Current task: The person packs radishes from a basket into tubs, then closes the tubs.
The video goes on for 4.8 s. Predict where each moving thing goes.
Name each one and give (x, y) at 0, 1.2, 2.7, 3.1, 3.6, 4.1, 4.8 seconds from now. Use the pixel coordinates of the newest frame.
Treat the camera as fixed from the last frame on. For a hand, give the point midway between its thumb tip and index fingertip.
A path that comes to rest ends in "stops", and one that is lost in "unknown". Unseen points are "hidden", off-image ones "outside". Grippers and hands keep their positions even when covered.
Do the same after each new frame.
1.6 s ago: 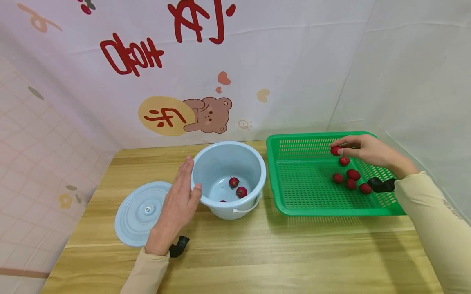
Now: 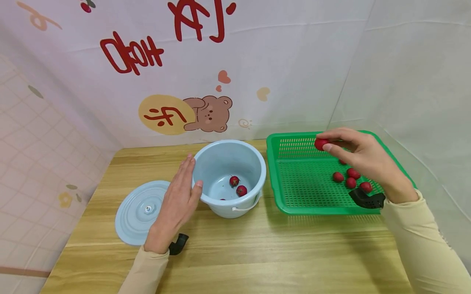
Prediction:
red radish: (322, 144) (273, 157) (236, 177) (238, 191) hidden hidden hidden
right hand: (325, 143) (274, 158) (232, 182) (232, 181) (249, 175) (292, 160) (331, 139)

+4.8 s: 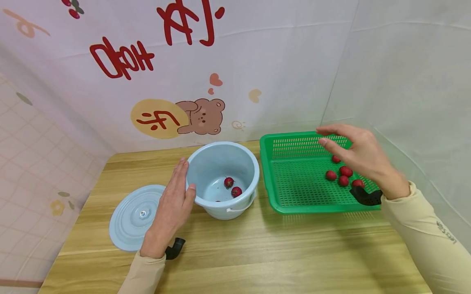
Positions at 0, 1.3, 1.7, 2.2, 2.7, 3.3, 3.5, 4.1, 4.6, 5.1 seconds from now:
right hand: (321, 138) (334, 138) (331, 146) (332, 152) (333, 152) (334, 156) (333, 158) (332, 161) (334, 162) (332, 158)

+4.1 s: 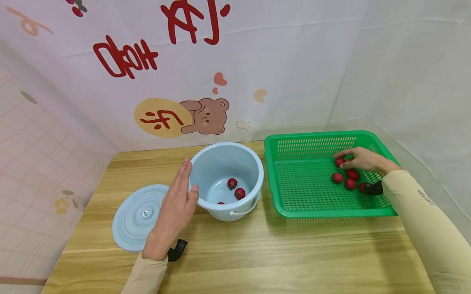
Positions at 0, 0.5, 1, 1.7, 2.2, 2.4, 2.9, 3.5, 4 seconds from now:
red radish: (339, 163) (339, 163) (338, 161) (333, 151) (334, 147) (335, 147) (332, 148) (314, 151) (292, 158)
right hand: (339, 163) (340, 164) (339, 160) (334, 149) (337, 146) (338, 145) (336, 147) (319, 150) (297, 160)

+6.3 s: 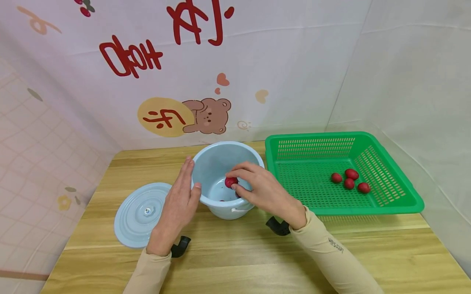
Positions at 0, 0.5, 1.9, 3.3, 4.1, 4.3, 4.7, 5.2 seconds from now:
right hand: (230, 184) (246, 184) (327, 149) (336, 159) (336, 170) (334, 172) (333, 175) (335, 179)

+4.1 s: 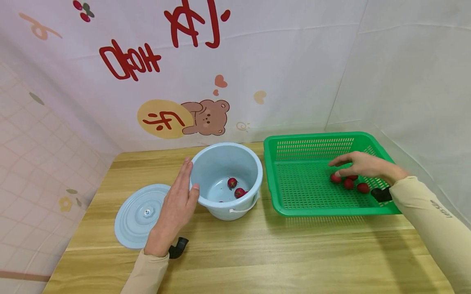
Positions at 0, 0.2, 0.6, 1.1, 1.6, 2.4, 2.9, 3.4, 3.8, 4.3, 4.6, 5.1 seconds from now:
red radish: (336, 178) (336, 178) (335, 178) (335, 177) (335, 172) (340, 155) (344, 150) (342, 150) (337, 149) (318, 151) (304, 155) (279, 162)
right hand: (334, 170) (333, 172) (332, 175) (333, 179) (334, 173) (341, 156) (347, 149) (346, 150) (340, 150) (324, 152) (309, 156) (283, 165)

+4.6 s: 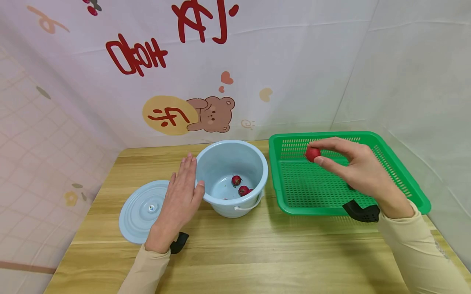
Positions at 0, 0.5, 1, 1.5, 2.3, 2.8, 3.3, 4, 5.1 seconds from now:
red radish: (313, 154) (288, 160) (267, 161) (253, 163) (239, 175) (240, 181) (229, 185) stops
right hand: (316, 155) (290, 164) (269, 165) (255, 168) (239, 179) (238, 179) (247, 180) (290, 178) (343, 175)

